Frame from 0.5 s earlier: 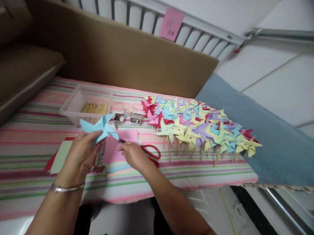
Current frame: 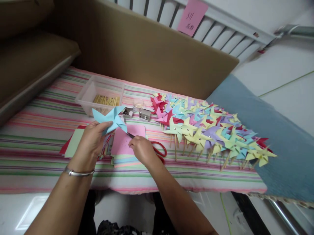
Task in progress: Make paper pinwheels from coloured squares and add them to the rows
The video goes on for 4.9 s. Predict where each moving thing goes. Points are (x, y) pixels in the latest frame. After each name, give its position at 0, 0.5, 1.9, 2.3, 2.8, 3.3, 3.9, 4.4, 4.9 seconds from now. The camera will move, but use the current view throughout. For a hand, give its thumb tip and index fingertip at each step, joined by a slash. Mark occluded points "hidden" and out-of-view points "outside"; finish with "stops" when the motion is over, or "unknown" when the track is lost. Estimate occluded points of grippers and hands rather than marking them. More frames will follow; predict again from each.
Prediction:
light blue paper pinwheel: (113, 120) (117, 122) (137, 131) (137, 131) (138, 132) (140, 134) (140, 135) (138, 134) (135, 134)
left hand: (115, 123)/(111, 122) (120, 124)/(116, 123) (141, 132)/(140, 130) (141, 132)/(140, 130) (142, 133)/(140, 131) (144, 134)/(143, 131) (144, 135)/(142, 133) (144, 135)/(142, 132) (140, 133)/(134, 139)
right hand: (132, 145)/(129, 146) (135, 138)/(133, 140) (141, 134)/(140, 135) (141, 134)/(140, 135) (141, 134)/(142, 135) (142, 134)/(144, 136) (142, 135)/(144, 136) (143, 135)/(145, 132) (144, 134)/(146, 127)

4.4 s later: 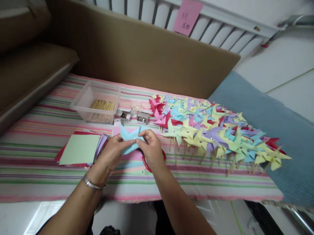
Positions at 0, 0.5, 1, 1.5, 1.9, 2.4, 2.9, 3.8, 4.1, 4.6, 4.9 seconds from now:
light blue paper pinwheel: (132, 139) (129, 140) (52, 113) (14, 115) (23, 113) (76, 123) (140, 143) (147, 145) stops
thin wooden stick: hidden hidden hidden hidden hidden (108, 103) (147, 132) (149, 138) stops
left hand: (138, 141)/(137, 137) (134, 139)/(129, 145) (58, 113)/(53, 112) (21, 117)/(10, 119) (29, 115)/(27, 115) (78, 122)/(80, 122) (143, 142)/(144, 143) (145, 140)/(149, 140) stops
right hand: (137, 140)/(140, 137) (138, 139)/(141, 131) (136, 132)/(137, 131) (93, 112)/(91, 112) (91, 116)/(96, 116) (108, 103)/(105, 103) (148, 133)/(147, 133) (151, 138)/(148, 140) stops

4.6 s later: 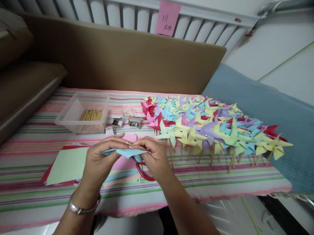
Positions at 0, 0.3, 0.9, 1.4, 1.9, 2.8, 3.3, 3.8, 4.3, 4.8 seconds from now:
light blue paper pinwheel: (130, 153) (129, 153) (128, 154) (127, 154) (127, 154) (126, 155) stops

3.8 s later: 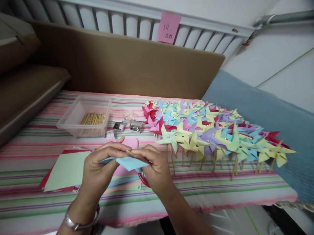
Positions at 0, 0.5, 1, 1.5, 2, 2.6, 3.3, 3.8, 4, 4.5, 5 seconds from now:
light blue paper pinwheel: (128, 163) (127, 164) (128, 163) (128, 163) (128, 163) (127, 164) (127, 164) (123, 159) (110, 164) outside hidden
thin wooden stick: (131, 153) (131, 155) (130, 155) (130, 154) (130, 154) (130, 153) (130, 154) (133, 167) (134, 171) outside hidden
left hand: (126, 157)/(128, 157) (126, 157)/(127, 157) (125, 156)/(127, 157) (125, 156)/(127, 157) (125, 156)/(127, 157) (125, 157)/(127, 157) (123, 157)/(125, 157) (123, 155)/(120, 154) (110, 167)/(103, 150) unknown
right hand: (136, 155)/(129, 152) (136, 156)/(128, 152) (136, 156)/(127, 153) (136, 156)/(127, 153) (136, 157)/(128, 152) (136, 157)/(128, 152) (135, 158)/(126, 153) (134, 157)/(123, 155) (139, 180)/(132, 180) outside unknown

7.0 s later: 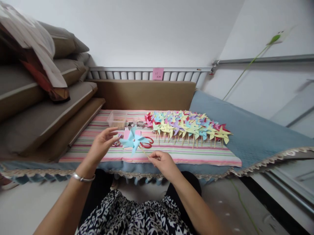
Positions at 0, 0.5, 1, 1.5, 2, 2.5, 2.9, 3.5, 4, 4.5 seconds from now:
light blue paper pinwheel: (133, 140) (131, 160) (130, 156) (137, 134) (136, 138) (151, 139) (144, 141) (141, 142) (146, 146) (143, 150)
thin wooden stick: (144, 153) (146, 165) (145, 162) (143, 151) (141, 153) (157, 154) (150, 157) (146, 162) (156, 166) hidden
small metal thumbtack: (133, 140) (131, 158) (130, 154) (137, 134) (136, 138) (152, 138) (144, 140) (141, 141) (148, 145) hidden
left hand: (121, 137)/(120, 129) (126, 157)/(129, 152) (127, 153)/(127, 151) (134, 149)/(132, 144) (138, 145)/(137, 147) (139, 143)/(139, 141) (150, 153)/(150, 150) (147, 154)/(146, 150) (151, 157)/(151, 150) (146, 151)/(145, 149)
right hand: (149, 158)/(149, 160) (153, 168)/(153, 172) (151, 166)/(152, 168) (143, 156)/(144, 157) (142, 161)/(143, 162) (158, 160)/(158, 161) (150, 163)/(151, 164) (152, 148)/(152, 138) (157, 145)/(153, 140) (154, 150)/(148, 145)

